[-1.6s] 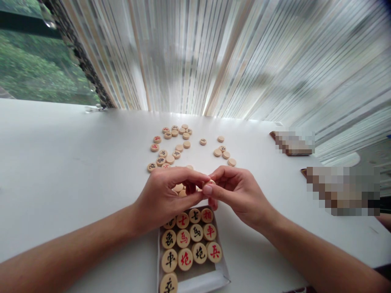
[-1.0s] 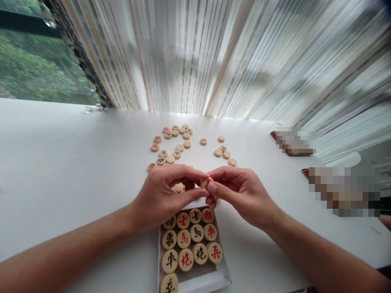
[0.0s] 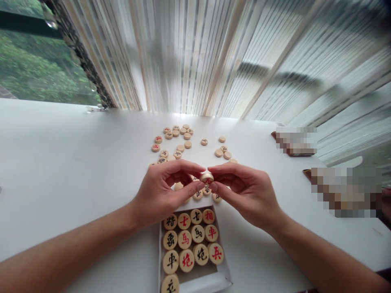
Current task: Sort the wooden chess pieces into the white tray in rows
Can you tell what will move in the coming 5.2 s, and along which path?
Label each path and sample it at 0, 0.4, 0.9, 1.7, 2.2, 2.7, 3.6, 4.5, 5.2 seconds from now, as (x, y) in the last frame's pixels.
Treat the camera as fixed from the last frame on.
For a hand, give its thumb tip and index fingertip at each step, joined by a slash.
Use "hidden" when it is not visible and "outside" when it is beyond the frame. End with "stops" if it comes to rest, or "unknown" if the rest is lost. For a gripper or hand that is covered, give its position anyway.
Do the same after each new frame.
round wooden chess piece with red 兵: (207, 177) (208, 180) (209, 179) (209, 186) (215, 194) (211, 194) (207, 189) (202, 242) outside
left hand: (205, 186)/(206, 172) (207, 186)/(208, 173) (209, 188)/(211, 175) (212, 198)/(214, 179) (211, 202)/(216, 192) (214, 205)/(216, 190) (205, 191)/(209, 189) (182, 177)/(194, 176) (182, 177)/(194, 178)
right hand: (209, 187)/(207, 173) (207, 188)/(203, 172) (206, 187)/(203, 178) (205, 196)/(210, 199) (202, 211)/(213, 204) (206, 197)/(216, 206) (207, 196)/(203, 185) (205, 247)/(206, 238) outside

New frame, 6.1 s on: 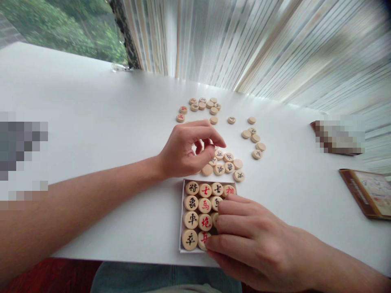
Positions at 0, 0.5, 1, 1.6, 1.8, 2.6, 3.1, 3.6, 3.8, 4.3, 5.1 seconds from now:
left hand: (209, 146)/(224, 151) (210, 147)/(223, 152) (210, 147)/(223, 153) (210, 148)/(223, 155) (211, 148)/(223, 154) (210, 148)/(222, 155) (211, 148)/(222, 155) (210, 149)/(223, 155) (210, 149)/(223, 156) (210, 147)/(221, 154) (192, 120)/(198, 123)
right hand: (209, 249)/(214, 255) (209, 248)/(208, 251) (214, 246)/(202, 243) (213, 242)/(206, 241) (213, 245)/(206, 244) (215, 218)/(206, 199) (215, 220)/(208, 205) (213, 245)/(207, 244) (211, 245)/(204, 242) (210, 243)/(210, 245) (239, 157)/(237, 165)

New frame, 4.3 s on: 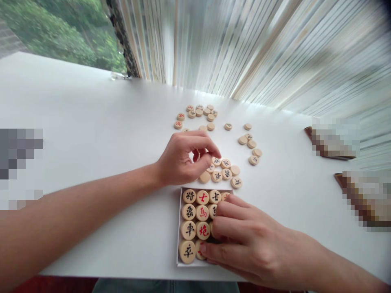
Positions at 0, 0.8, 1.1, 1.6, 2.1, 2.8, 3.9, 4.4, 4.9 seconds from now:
round wooden chess piece with red 兵: hidden (188, 142) (188, 142) (188, 143) (192, 68) (230, 155) (240, 165) (237, 165) (245, 166)
left hand: (208, 151)/(219, 158) (190, 124)/(196, 127) (190, 143)/(193, 143) (189, 148)/(194, 145) (200, 72)/(199, 65) (239, 159)/(231, 150) (247, 168)/(243, 166) (243, 170)/(241, 160) (247, 177)/(255, 165)
right hand: (208, 250)/(209, 252) (237, 161)/(235, 169) (237, 160)/(234, 169) (234, 163)/(231, 171) (234, 164)/(230, 172) (234, 165)/(228, 168) (237, 161)/(237, 180) (234, 166)/(236, 178) (232, 165)/(246, 181)

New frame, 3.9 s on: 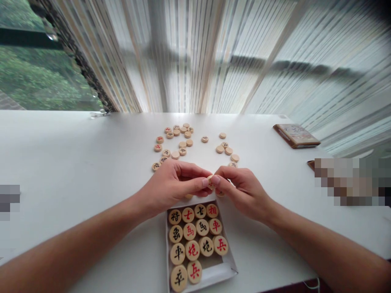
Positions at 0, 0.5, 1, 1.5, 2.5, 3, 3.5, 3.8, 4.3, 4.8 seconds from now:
round wooden chess piece with red 兵: (212, 181) (211, 181) (217, 181) (215, 183) (217, 186) (213, 184) (210, 173) (213, 174) (214, 175) (216, 187)
left hand: (217, 183)/(217, 181) (216, 185)/(215, 175) (220, 192)/(225, 179) (223, 191)/(226, 175) (222, 194)/(226, 181) (218, 188)/(222, 181) (215, 181)/(212, 169) (218, 182)/(217, 168) (216, 185)/(217, 171) (219, 195)/(223, 182)
right hand: (209, 178)/(217, 194) (209, 183)/(215, 193) (207, 182)/(224, 194) (214, 177)/(220, 197) (216, 186)/(218, 200) (212, 188)/(218, 196) (212, 181)/(212, 172) (211, 182)/(210, 172) (215, 175)/(214, 186) (204, 206)/(213, 194)

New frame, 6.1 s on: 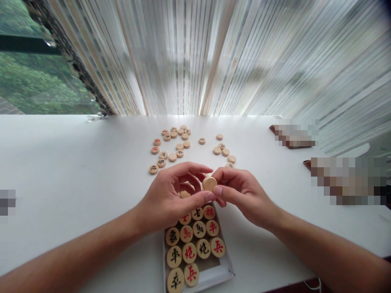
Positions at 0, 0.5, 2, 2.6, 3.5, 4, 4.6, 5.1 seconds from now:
round wooden chess piece with red 兵: (210, 184) (207, 185) (197, 281) (198, 276) (194, 278) stops
left hand: (217, 198)/(213, 176) (202, 186)/(209, 187) (178, 174)/(191, 174) (179, 174)/(191, 174) (179, 175)/(191, 174) (175, 166)/(185, 163) (139, 124)/(141, 122) (155, 142)/(156, 142)
right hand: (207, 192)/(213, 195) (204, 186)/(202, 183) outside/(197, 276) (203, 282)/(200, 286) (198, 288)/(198, 289) (209, 188)/(210, 196) (214, 165)/(216, 174) (213, 168)/(214, 176)

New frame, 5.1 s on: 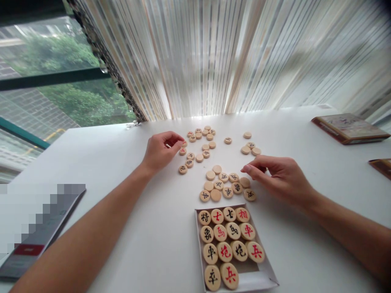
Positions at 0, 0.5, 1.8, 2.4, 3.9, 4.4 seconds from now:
left hand: (183, 143)/(184, 143) (190, 148)/(189, 147) (184, 172)/(179, 167) (185, 172)/(179, 168) (212, 166)/(203, 171) (210, 158)/(206, 166)
right hand: (244, 168)/(245, 176) (244, 168)/(245, 176) (242, 172)/(245, 183) (240, 172)/(245, 184) (243, 165)/(242, 166) (229, 175)/(230, 174)

